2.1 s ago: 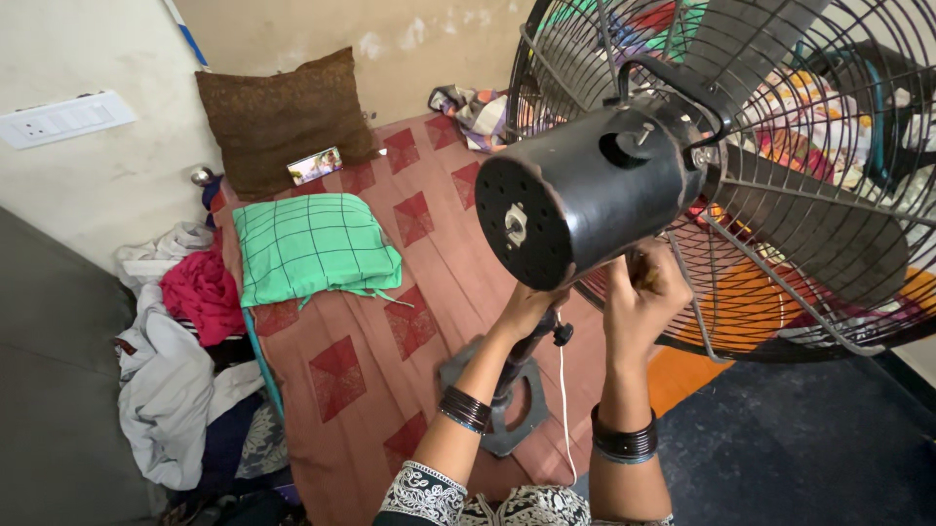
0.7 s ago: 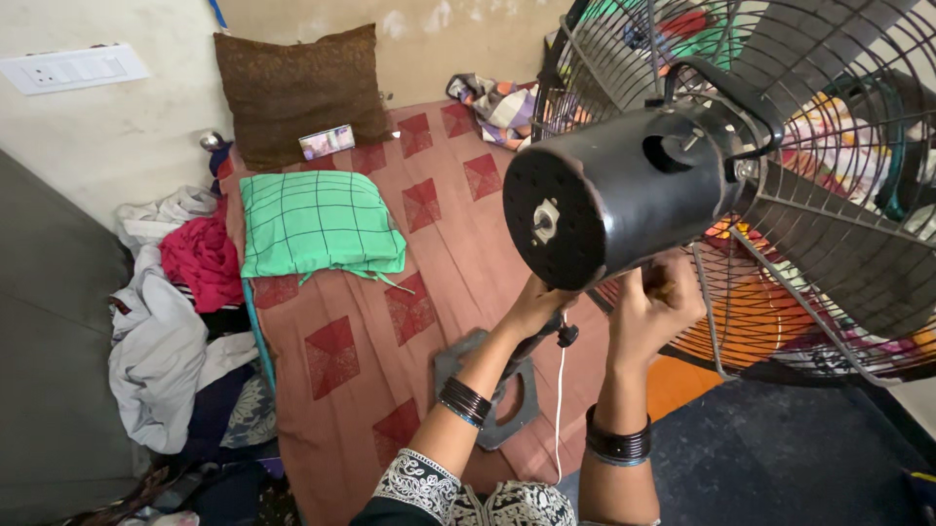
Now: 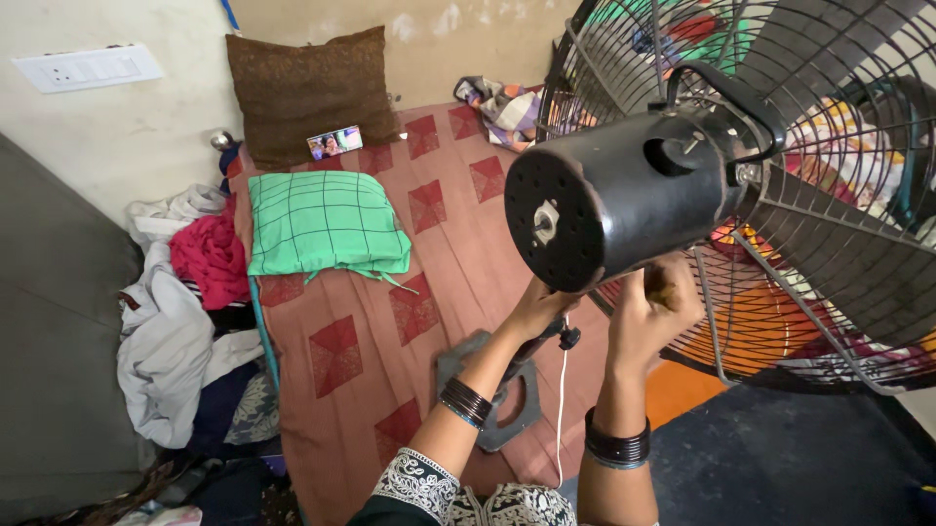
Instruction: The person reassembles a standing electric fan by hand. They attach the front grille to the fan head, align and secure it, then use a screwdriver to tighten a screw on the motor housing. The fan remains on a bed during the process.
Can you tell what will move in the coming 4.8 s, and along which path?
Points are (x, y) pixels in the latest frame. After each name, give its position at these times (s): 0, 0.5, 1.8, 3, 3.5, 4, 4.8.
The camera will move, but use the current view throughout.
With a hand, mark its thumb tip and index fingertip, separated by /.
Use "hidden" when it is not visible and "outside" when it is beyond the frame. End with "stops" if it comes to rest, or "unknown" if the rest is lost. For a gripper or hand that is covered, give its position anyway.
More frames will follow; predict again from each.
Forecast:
black pedestal fan: (699, 165) (694, 161) (697, 164) (672, 177) (662, 174) stops
small yellow-handled screwdriver: (664, 295) (664, 288) (653, 286) (654, 291) (665, 287) (663, 285) (647, 283)
left hand: (584, 287)/(580, 292) (585, 286)/(583, 284) (589, 286)/(594, 278) (583, 286)/(576, 285) (582, 287)/(578, 292) stops

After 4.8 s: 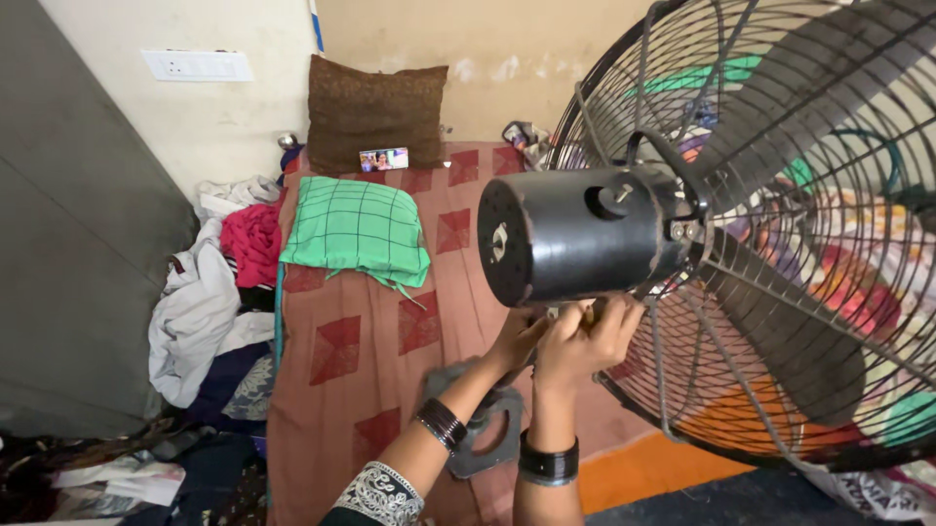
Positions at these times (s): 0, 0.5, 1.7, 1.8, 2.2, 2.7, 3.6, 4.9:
left hand: (555, 315)/(547, 328) (541, 317)/(550, 291) (553, 296)/(567, 288) (557, 297)/(568, 289) (557, 300)/(568, 287) (559, 307)/(569, 290) stops

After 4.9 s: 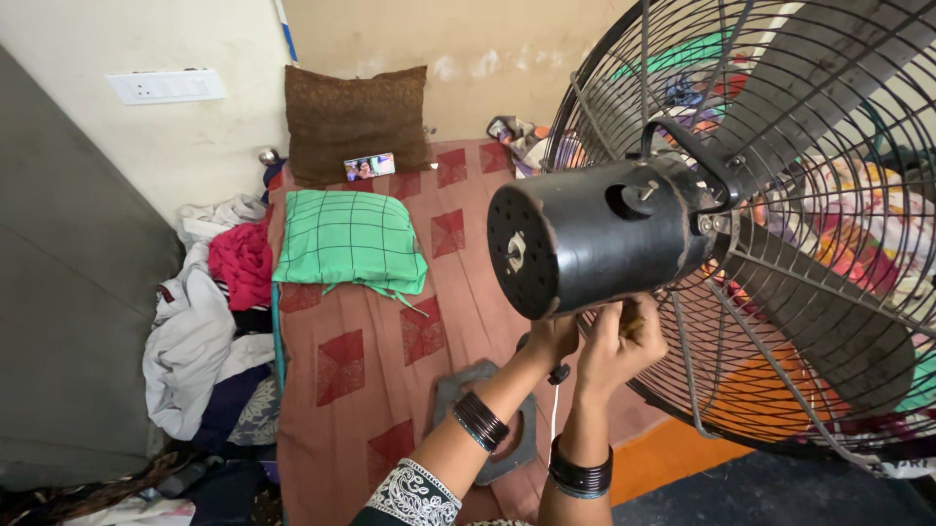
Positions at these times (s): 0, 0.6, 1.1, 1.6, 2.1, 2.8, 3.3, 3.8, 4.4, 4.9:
small yellow-handled screwdriver: (632, 329) (632, 327) (629, 327) (635, 327) (644, 324) (643, 333) (592, 354) hidden hidden hidden
left hand: (576, 310)/(590, 291) (585, 303)/(594, 286) (575, 305)/(588, 292) (562, 301)/(586, 279) (571, 298)/(578, 285) (569, 300)/(579, 282) (560, 296)/(573, 292) (567, 293)/(573, 293) (577, 299)/(582, 288) (590, 301)/(560, 280)

